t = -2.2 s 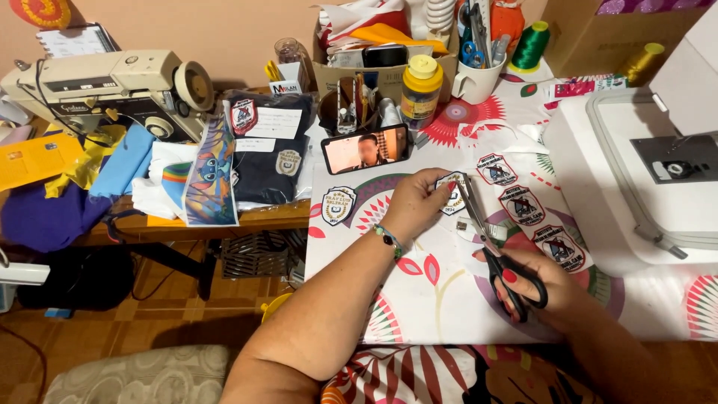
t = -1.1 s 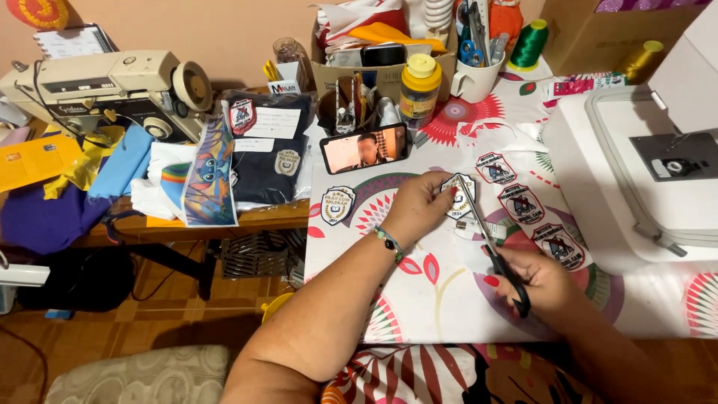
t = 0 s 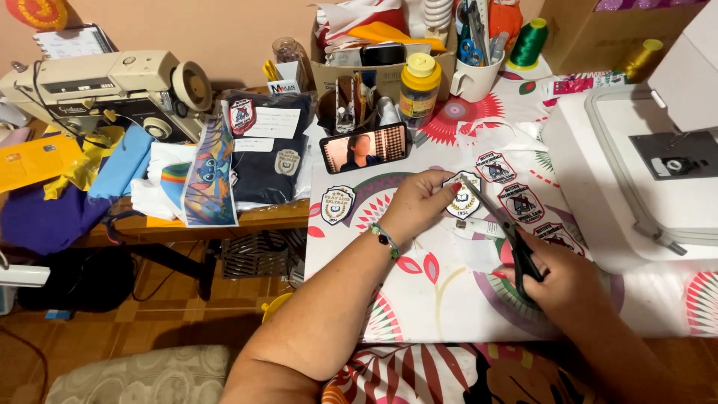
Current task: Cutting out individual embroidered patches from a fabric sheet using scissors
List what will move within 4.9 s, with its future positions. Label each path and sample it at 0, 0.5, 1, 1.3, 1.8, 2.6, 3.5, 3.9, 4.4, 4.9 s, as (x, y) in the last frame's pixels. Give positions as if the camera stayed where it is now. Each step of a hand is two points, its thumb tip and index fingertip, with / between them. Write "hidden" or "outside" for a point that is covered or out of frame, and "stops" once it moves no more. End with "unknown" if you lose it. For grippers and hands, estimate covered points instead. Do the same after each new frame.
black-handled scissors: (510, 232) (503, 242) (498, 245) (496, 249) (495, 249) (501, 247) (541, 224) (525, 214) (548, 239) (548, 239)
white and gold shield patch: (462, 195) (465, 198) (463, 195) (463, 196) (465, 196) (470, 197) (469, 200) (454, 190) (438, 180) (439, 173)
white lighter: (479, 228) (479, 228) (479, 228) (479, 228) (479, 228) (479, 228) (479, 228) (479, 228) (462, 213) (478, 182)
left hand: (459, 186)/(465, 190) (462, 190)/(473, 187) (462, 188)/(470, 185) (461, 188)/(470, 185) (460, 190)/(470, 187) (463, 196)/(478, 196) (466, 200)/(477, 197) (454, 185)/(457, 182) (440, 172)/(441, 168) (448, 178)/(442, 169)
right hand: (507, 273)/(514, 229) (505, 281)/(501, 246) (510, 293)/(495, 253) (506, 291)/(494, 257) (499, 291)/(490, 258) (511, 288)/(492, 257) (529, 258)/(546, 220) (540, 245)/(537, 213) (469, 226)/(461, 208) (474, 184)/(462, 178)

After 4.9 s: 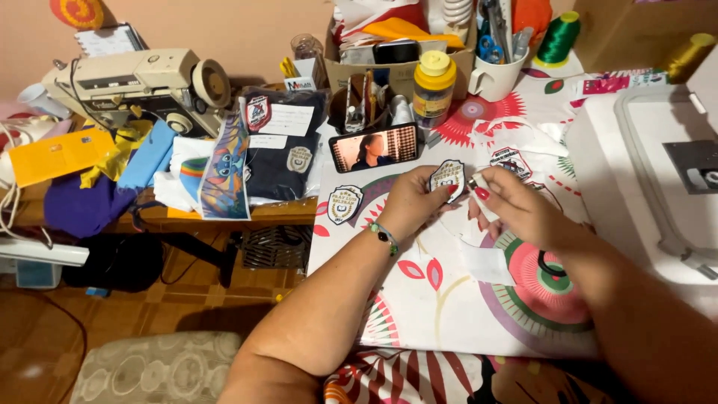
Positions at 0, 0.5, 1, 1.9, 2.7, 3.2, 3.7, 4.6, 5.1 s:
white and gold shield patch: (448, 181) (457, 187) (461, 191) (461, 193) (459, 192) (468, 200) (467, 193) (467, 203) (464, 182)
white lighter: (484, 193) (492, 201) (492, 201) (483, 202) (514, 177) (513, 185) (519, 182) (515, 184) (509, 184)
left hand: (456, 186)/(452, 176) (459, 191)/(460, 187) (463, 197)/(465, 190) (465, 203)/(468, 189) (470, 199)/(467, 200) (479, 208)/(474, 209) (471, 196)/(467, 195) (468, 193)/(467, 189) (453, 184)/(453, 181)
right hand: (483, 193)/(471, 186) (487, 174)/(474, 207) (489, 173)/(480, 206) (480, 178)/(473, 209) (487, 178)/(486, 170) (473, 196)/(480, 189) (480, 182)/(482, 175) (476, 187)/(479, 187) (517, 156)/(492, 191)

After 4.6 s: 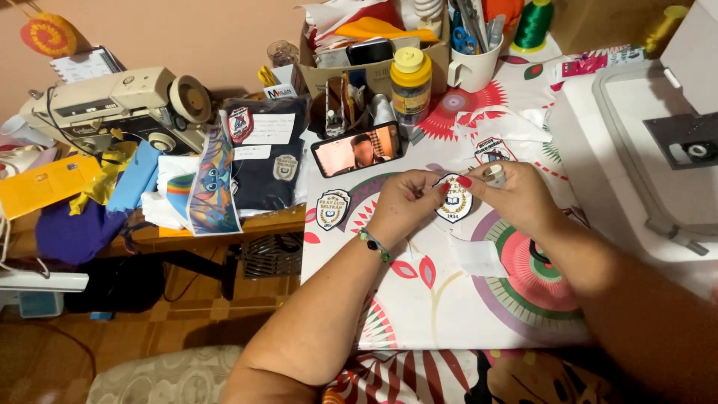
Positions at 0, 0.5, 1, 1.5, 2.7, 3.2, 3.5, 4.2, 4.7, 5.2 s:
black-handled scissors: (538, 251) (538, 251) (538, 251) (538, 251) (538, 251) (538, 251) (538, 251) (538, 251) (508, 199) (532, 220)
white and gold shield patch: (452, 198) (447, 177) (451, 177) (454, 185) (448, 196) (450, 193) (451, 192) (453, 192) (443, 182) (442, 187)
white lighter: (495, 176) (490, 176) (475, 191) (474, 193) (493, 175) (494, 173) (495, 174) (497, 173) (476, 232) (476, 232)
left hand: (452, 188)/(451, 184) (436, 179)/(436, 176) (449, 183)/(452, 183) (449, 187)/(451, 185) (450, 183)/(447, 182) (433, 175)/(439, 187) (440, 179)/(443, 184) (441, 189)/(444, 185) (440, 180)/(437, 181) (439, 183)/(420, 195)
right hand: (459, 181)/(463, 180) (496, 146)/(476, 184) (469, 168)/(462, 191) (473, 177)/(465, 199) (463, 177)/(463, 178) (466, 174)/(466, 174) (468, 174)/(468, 175) (470, 172)/(471, 176) (511, 213)/(521, 218) (561, 260)/(547, 222)

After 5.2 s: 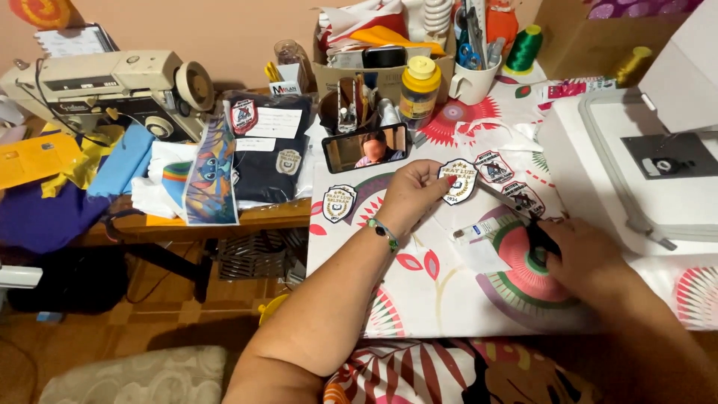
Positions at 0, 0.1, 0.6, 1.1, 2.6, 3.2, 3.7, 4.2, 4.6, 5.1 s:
black-handled scissors: (527, 220) (528, 223) (542, 214) (485, 236) (491, 244) (491, 242) (490, 245) (492, 252) (500, 248) (516, 231)
left hand: (454, 178)/(435, 188) (455, 179)/(434, 189) (448, 176)/(451, 172) (448, 176)/(451, 174) (453, 182)/(456, 178) (451, 179)/(455, 175) (454, 184)/(458, 184) (456, 187)/(457, 187) (454, 184)/(457, 190) (458, 187)/(462, 187)
right hand: (552, 257)/(539, 223) (545, 263)/(548, 235) (564, 256)/(563, 203) (494, 275)/(479, 245) (508, 277)/(502, 282) (506, 248)/(509, 265) (498, 289)/(490, 264) (512, 285)/(485, 275) (513, 290)/(506, 252) (539, 278)/(531, 225)

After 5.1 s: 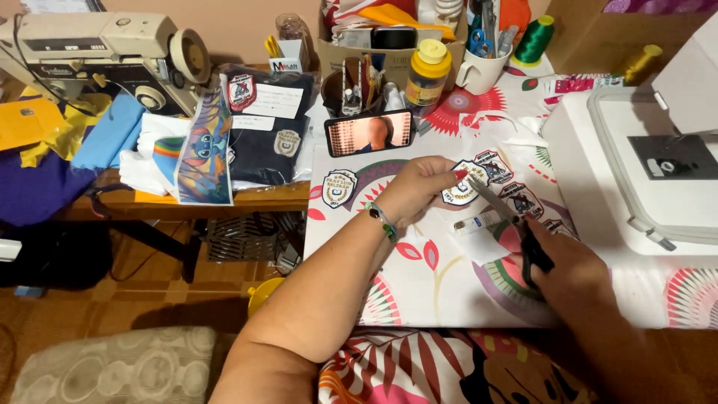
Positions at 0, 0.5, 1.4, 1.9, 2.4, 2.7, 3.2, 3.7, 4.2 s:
black-handled scissors: (517, 223) (508, 238) (501, 242) (502, 241) (513, 235) (523, 223) (518, 230) (516, 238) (513, 240)
right hand: (536, 270)/(532, 218) (506, 273)/(506, 241) (521, 281)/(493, 250) (508, 281)/(513, 281) (505, 277)/(516, 228) (543, 271)/(538, 220) (523, 275)/(529, 230) (516, 278)/(519, 235) (513, 277)/(514, 238)

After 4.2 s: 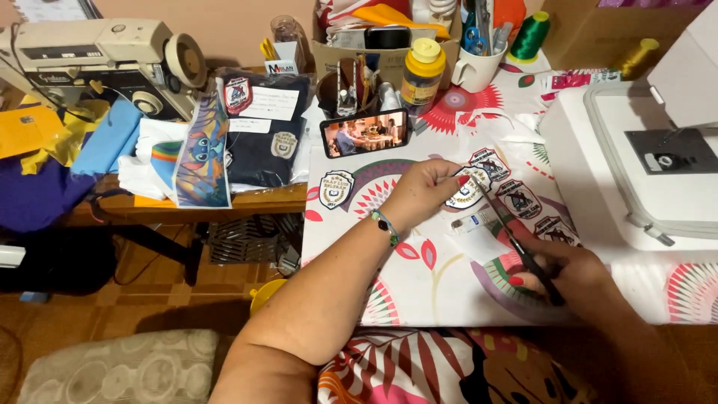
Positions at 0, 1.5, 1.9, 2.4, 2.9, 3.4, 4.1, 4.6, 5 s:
black-handled scissors: (512, 238) (509, 247) (511, 248) (529, 224) (534, 242) stops
white and gold shield patch: (467, 189) (466, 196) (468, 198) (464, 185) (448, 162) (442, 158) (447, 160) (449, 161) (455, 165)
white lighter: (472, 220) (472, 220) (472, 220) (472, 220) (475, 218) (483, 157) (485, 173) stops
left hand: (465, 179)/(474, 180) (466, 185)/(455, 199) (470, 190)/(471, 195) (462, 178)/(463, 185) (443, 158)/(450, 157) (440, 164)/(442, 157) (444, 167)/(444, 160) (444, 172)/(449, 163) (451, 176)/(458, 162)
right hand: (513, 275)/(514, 235) (519, 283)/(509, 267) (521, 267)/(506, 263) (530, 250)/(545, 225) (485, 226)/(474, 208) (471, 175)/(465, 162) (477, 147)/(458, 178) (476, 152)/(463, 184) (469, 159)/(463, 187)

